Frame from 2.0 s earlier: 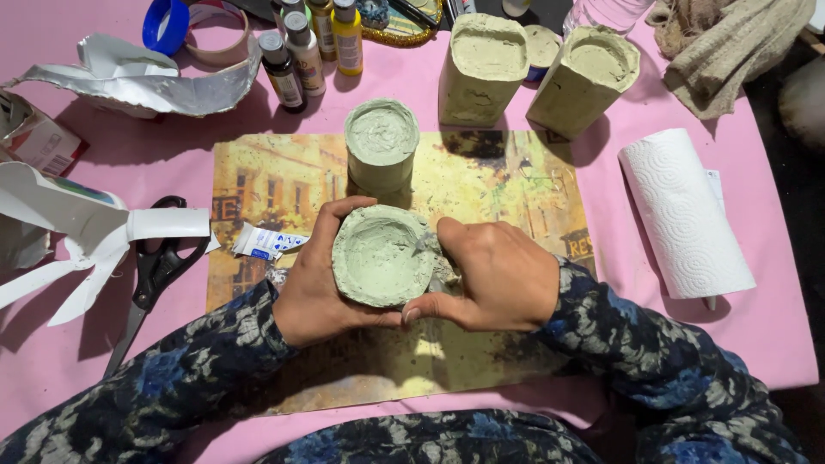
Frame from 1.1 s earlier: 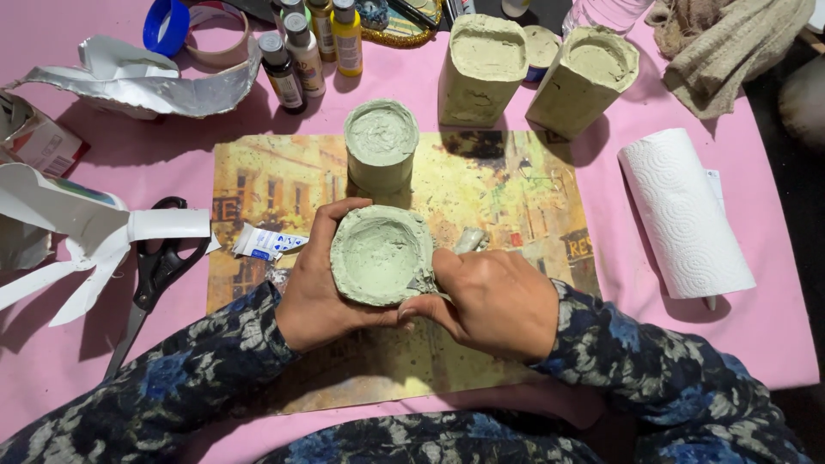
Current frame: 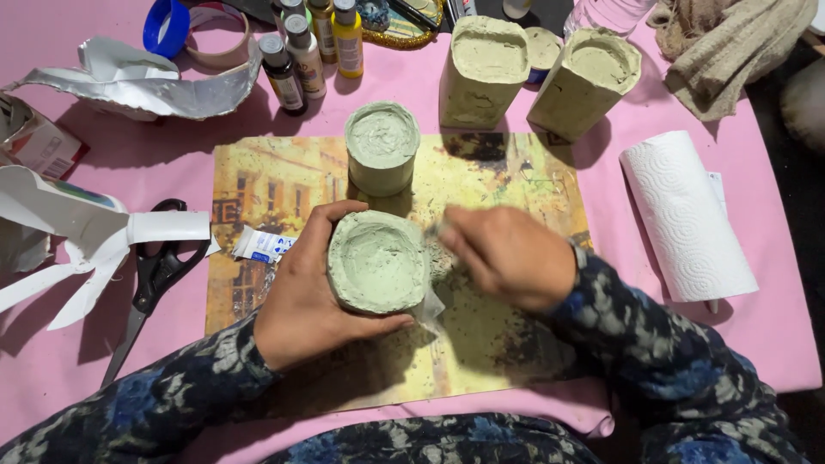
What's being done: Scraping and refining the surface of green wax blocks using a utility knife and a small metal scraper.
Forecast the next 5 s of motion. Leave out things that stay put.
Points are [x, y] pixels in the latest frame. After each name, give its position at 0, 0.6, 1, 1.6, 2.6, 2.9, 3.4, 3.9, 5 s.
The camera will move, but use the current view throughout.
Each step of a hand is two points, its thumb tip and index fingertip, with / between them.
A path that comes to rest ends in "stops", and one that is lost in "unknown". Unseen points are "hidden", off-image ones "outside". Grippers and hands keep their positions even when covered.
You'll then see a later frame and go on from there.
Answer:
green wax block with round hollow: [378, 263] [382, 271] [383, 264] [382, 263] [392, 272] stops
red-handled utility knife: [438, 232] [446, 219] [448, 255] [465, 222] [442, 246] [444, 230] [446, 266] stops
left hand: [407, 319]/[363, 206] [399, 336]/[384, 222] [404, 327]/[377, 208] [384, 332]/[390, 210] [413, 333]/[375, 206] stops
right hand: [444, 232]/[467, 246] [447, 222]/[471, 236] [424, 279]/[464, 265] [451, 236]/[469, 220] [445, 244]/[476, 262] [448, 221]/[469, 246] [448, 267]/[479, 279] [447, 261]/[482, 275] [440, 265]/[475, 279]

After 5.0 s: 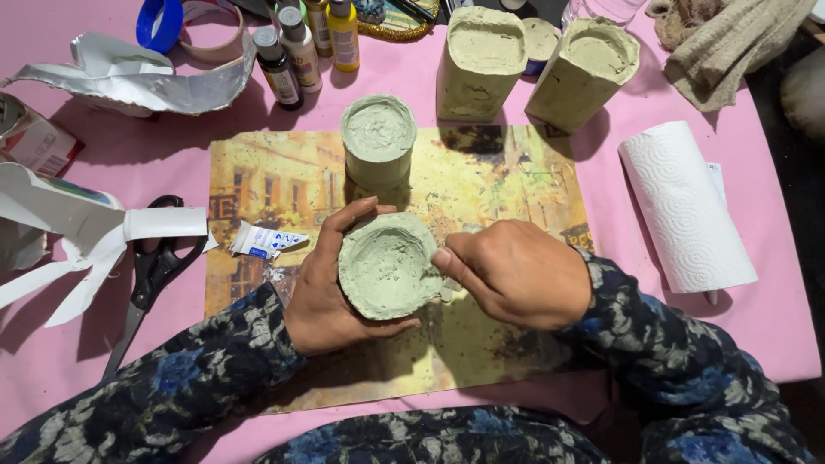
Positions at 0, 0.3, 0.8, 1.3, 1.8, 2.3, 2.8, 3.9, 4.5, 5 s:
red-handled utility knife: [437, 260] [445, 257] [431, 293] [440, 240] [449, 231] [434, 240] [437, 242] [436, 270] [434, 289] [433, 273]
left hand: [412, 328]/[373, 203] [409, 325]/[371, 194] [379, 338]/[390, 193] [379, 340]/[388, 193] [381, 342]/[389, 193] [411, 336]/[384, 202] stops
right hand: [437, 258]/[472, 273] [448, 253]/[475, 267] [430, 302]/[461, 298] [444, 244]/[473, 246] [451, 239]/[485, 240] [437, 238]/[462, 252] [439, 242]/[467, 256] [437, 273]/[471, 282] [437, 289]/[473, 299] [436, 273]/[468, 287]

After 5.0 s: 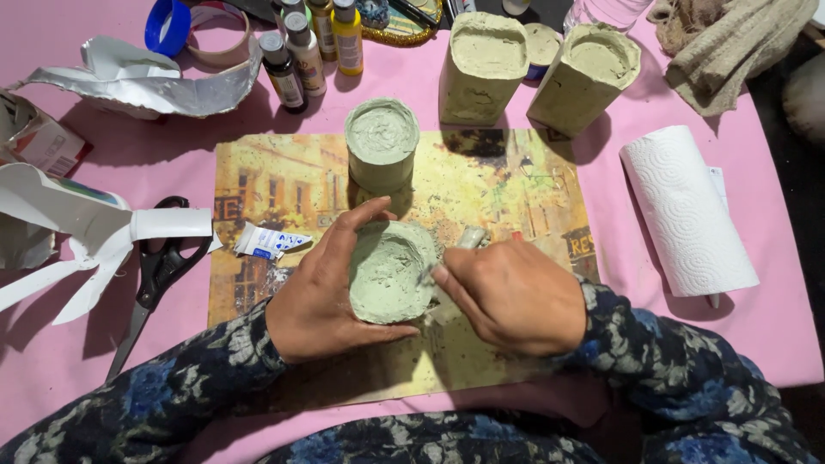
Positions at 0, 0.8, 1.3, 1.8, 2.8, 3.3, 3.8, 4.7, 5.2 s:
green wax block with round hollow: [391, 272] [391, 272] [391, 271] [392, 272] [391, 272] [389, 272] [391, 272] [391, 273] [368, 256]
red-handled utility knife: [433, 275] [431, 290] [424, 296] [427, 291] [439, 237] [437, 232] [437, 240] [438, 248] [476, 228]
left hand: [410, 334]/[381, 199] [410, 334]/[384, 196] [412, 335]/[383, 197] [410, 335]/[384, 198] [409, 335]/[383, 202] [409, 335]/[382, 200] [410, 335]/[384, 201] [409, 335]/[385, 199] [387, 315]/[369, 176]
right hand: [436, 274]/[468, 288] [437, 292]/[469, 303] [429, 300]/[455, 304] [431, 297]/[462, 302] [442, 238]/[467, 255] [440, 230]/[465, 248] [441, 239]/[468, 257] [439, 252]/[467, 268] [456, 259]/[500, 239]

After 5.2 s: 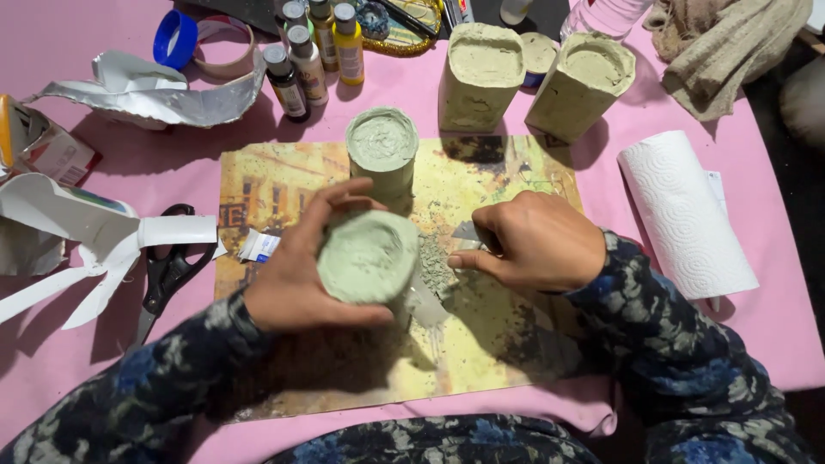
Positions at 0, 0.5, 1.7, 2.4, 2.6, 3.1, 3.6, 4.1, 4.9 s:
green wax block with round hollow: [369, 260] [384, 318] [383, 263] [372, 260] [372, 260] [372, 259] [372, 258] [374, 269] [384, 270]
red-handled utility knife: [474, 232] [471, 237] [473, 263] [437, 292] [440, 284] [460, 238] [457, 220] [442, 234] [429, 230]
left hand: [387, 318]/[369, 182] [368, 313]/[401, 222] [412, 329]/[421, 265] [354, 212]/[367, 191] [305, 189]/[334, 171] [411, 314]/[330, 217] [367, 335]/[352, 183] [371, 356]/[360, 185] [407, 328]/[356, 200]
right hand: [454, 262]/[498, 243] [447, 275]/[464, 241] [462, 290]/[475, 275] [415, 318]/[433, 305] [424, 310]/[423, 298] [443, 269]/[453, 246] [459, 219]/[486, 245] [445, 231]/[468, 248] [431, 226]/[455, 240]

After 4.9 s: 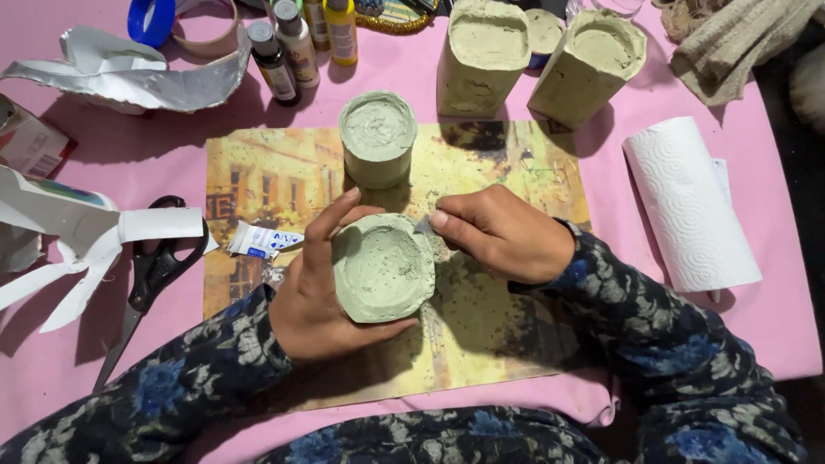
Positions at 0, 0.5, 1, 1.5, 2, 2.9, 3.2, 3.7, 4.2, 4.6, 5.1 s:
red-handled utility knife: [429, 223] [427, 224] [434, 245] [425, 225] [437, 253] [442, 243] [434, 236] [436, 235] [440, 241] [441, 270] [443, 275]
right hand: [432, 219]/[456, 233] [431, 217]/[450, 236] [437, 243]/[459, 257] [430, 220]/[452, 236] [441, 251]/[466, 262] [448, 241]/[475, 258] [436, 235]/[461, 248] [439, 232]/[459, 251] [441, 241]/[461, 259] [441, 272]/[464, 288] [441, 274]/[465, 292]

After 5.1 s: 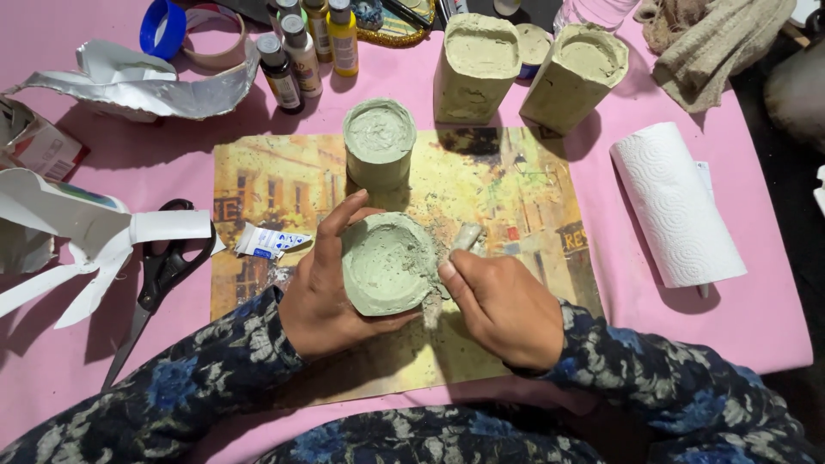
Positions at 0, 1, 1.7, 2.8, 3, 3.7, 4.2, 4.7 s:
red-handled utility knife: [442, 269] [441, 259] [444, 270] [443, 263] [445, 276] [474, 247] [441, 247] [443, 255]
left hand: [411, 318]/[359, 193] [422, 316]/[353, 200] [425, 315]/[352, 201] [429, 327]/[348, 203] [428, 324]/[348, 202] [401, 361]/[385, 206] [419, 318]/[371, 201] [416, 322]/[366, 201]
right hand: [441, 268]/[463, 286] [441, 261]/[459, 278] [443, 269]/[463, 288] [443, 265]/[464, 283] [444, 278]/[462, 294] [448, 259]/[486, 262] [445, 244]/[465, 265] [444, 254]/[463, 275]

